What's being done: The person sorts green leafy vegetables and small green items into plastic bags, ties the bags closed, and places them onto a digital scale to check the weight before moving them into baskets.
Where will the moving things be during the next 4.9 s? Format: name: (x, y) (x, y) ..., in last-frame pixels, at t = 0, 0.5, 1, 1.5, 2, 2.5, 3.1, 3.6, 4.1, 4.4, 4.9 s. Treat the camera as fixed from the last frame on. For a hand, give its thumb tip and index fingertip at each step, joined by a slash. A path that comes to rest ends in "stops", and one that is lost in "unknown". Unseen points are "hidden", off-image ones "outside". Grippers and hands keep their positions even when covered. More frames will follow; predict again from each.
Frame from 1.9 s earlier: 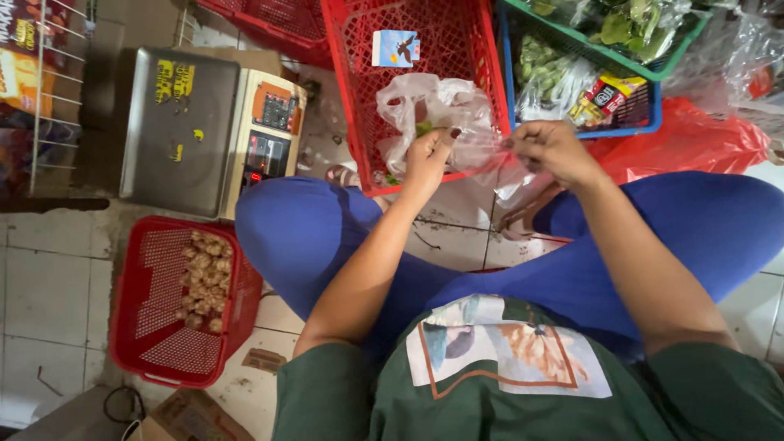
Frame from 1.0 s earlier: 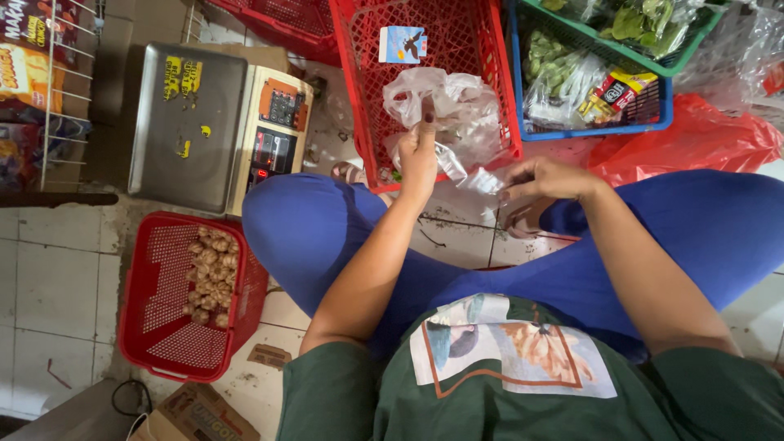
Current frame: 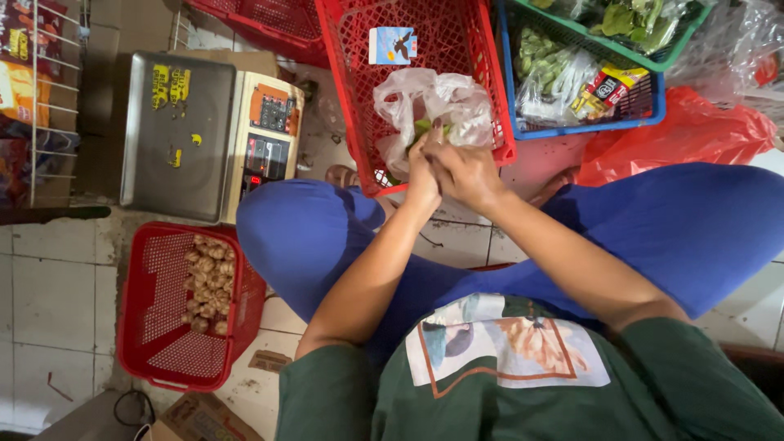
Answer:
small clear plastic bag: (441, 145) (445, 133) (446, 149) (467, 138) (458, 123) (457, 122) (463, 134) (449, 144) (443, 158) (420, 176) (482, 159)
left hand: (432, 134)/(445, 136) (443, 141)/(455, 136) (391, 112)/(404, 117) (397, 108)/(408, 123) (395, 106)/(404, 121) (392, 99)/(393, 102) (457, 131)/(458, 129) (446, 136)/(456, 132) (441, 145)/(456, 141) (419, 169)/(429, 165) (472, 150)/(481, 152)
right hand: (439, 153)/(432, 139) (439, 140)/(431, 128) (492, 167)/(490, 164) (525, 128)/(528, 127) (527, 125)/(528, 123) (524, 109)/(528, 115) (477, 131)/(476, 128) (450, 142)/(446, 131) (445, 140)/(437, 124) (436, 172)/(425, 156) (477, 128)/(472, 111)

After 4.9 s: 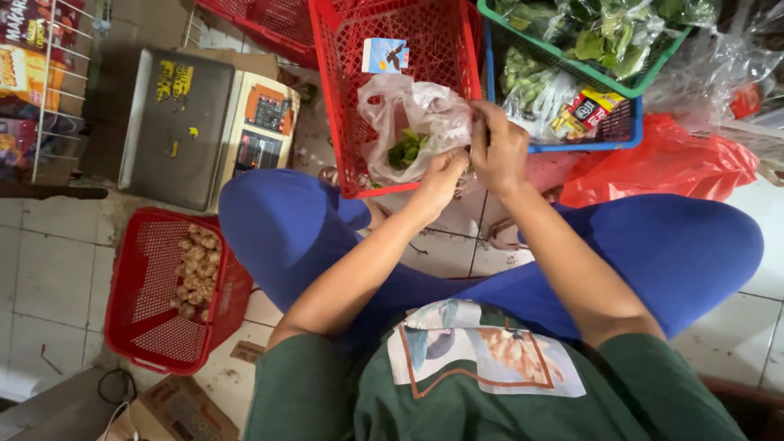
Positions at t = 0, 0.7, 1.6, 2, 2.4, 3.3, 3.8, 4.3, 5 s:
small clear plastic bag: (469, 165) (484, 156) (441, 95) (441, 99) (433, 85) (422, 90) (431, 99) (431, 100) (434, 109)
left hand: (462, 156)/(471, 159) (465, 139)/(467, 141) (427, 94)/(424, 97) (431, 102)/(423, 98) (424, 96)/(425, 98) (421, 99)/(408, 92) (433, 104)/(421, 94) (436, 101)/(422, 95) (435, 97)/(434, 95)
right hand: (464, 134)/(460, 117) (475, 113)/(471, 91) (460, 90)/(459, 85) (449, 109)/(453, 91) (450, 100)/(454, 85) (464, 162)/(451, 130) (443, 154)/(438, 138) (449, 153)/(442, 137) (465, 90)/(474, 74)

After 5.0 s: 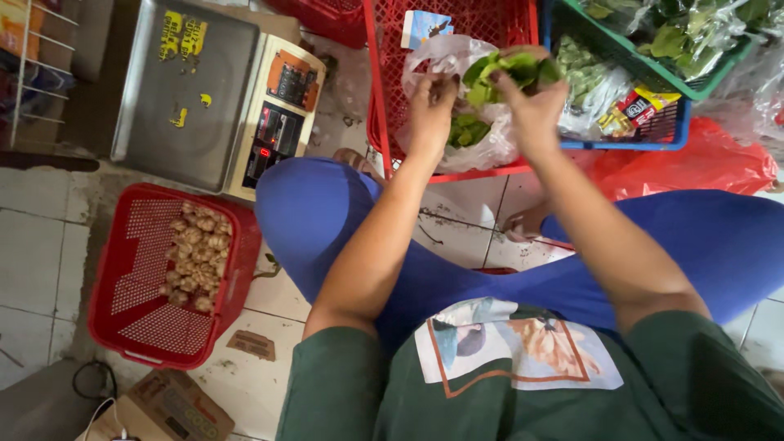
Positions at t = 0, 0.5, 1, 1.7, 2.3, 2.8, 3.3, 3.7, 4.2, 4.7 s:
small clear plastic bag: (451, 96) (459, 111) (468, 107) (466, 113) (473, 107) (457, 95) (455, 84) (439, 91) (443, 95) (455, 105)
handful of green leaves: (508, 74) (468, 120) (476, 108) (472, 109) (479, 99) (457, 91) (459, 84) (441, 85) (444, 90) hidden
left hand: (454, 83)/(452, 81) (456, 85)/(459, 81) (467, 98)/(467, 81) (465, 101)/(458, 92) (465, 102)/(461, 90) (453, 85)/(453, 77) (455, 97)/(446, 84) (434, 83)/(425, 75) (437, 87)/(430, 79) (449, 90)/(452, 82)
right hand: (496, 79)/(508, 62) (479, 114)/(468, 91) (487, 106)/(472, 92) (489, 107)/(476, 88) (477, 111)/(480, 83) (470, 89)/(467, 72) (467, 95)/(466, 73) (461, 163)/(446, 118) (475, 129)/(472, 121) (468, 100)/(468, 87)

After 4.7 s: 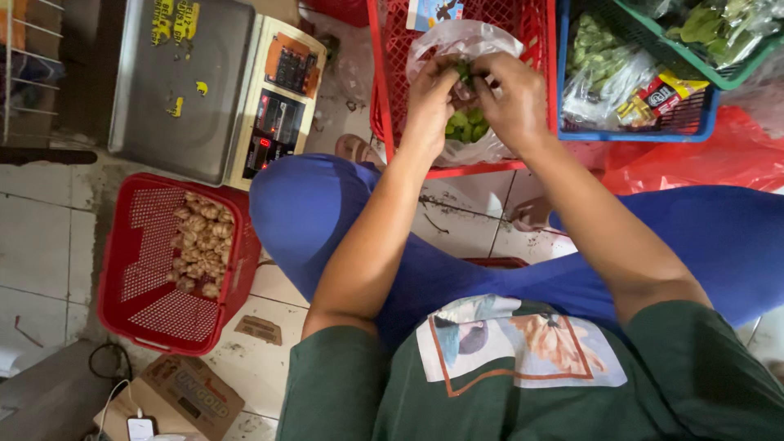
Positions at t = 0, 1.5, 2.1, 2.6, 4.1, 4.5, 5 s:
small clear plastic bag: (462, 86) (459, 82) (469, 82) (476, 83) (441, 59) (445, 63) (444, 72)
white plastic bag of leaves: (468, 93) (468, 93) (468, 93) (468, 93) (487, 59) (483, 78) (474, 73)
handful of green leaves: hidden (463, 78) hidden hidden hidden (448, 69) (445, 67)
small bunch of green leaves: (466, 71) (509, 69) (479, 77) (482, 67) hidden hidden hidden
left hand: (455, 69)/(459, 59) (456, 63)/(448, 52) (463, 63)/(462, 51) (471, 66)/(477, 51) (434, 47)/(435, 44) (440, 54)/(441, 50) (437, 54)/(437, 51)
right hand: (477, 80)/(476, 67) (502, 76)/(504, 64) (494, 82)/(480, 58) (481, 82)/(495, 60) (485, 113)/(473, 87) (496, 131)/(477, 114) (459, 107)/(458, 85)

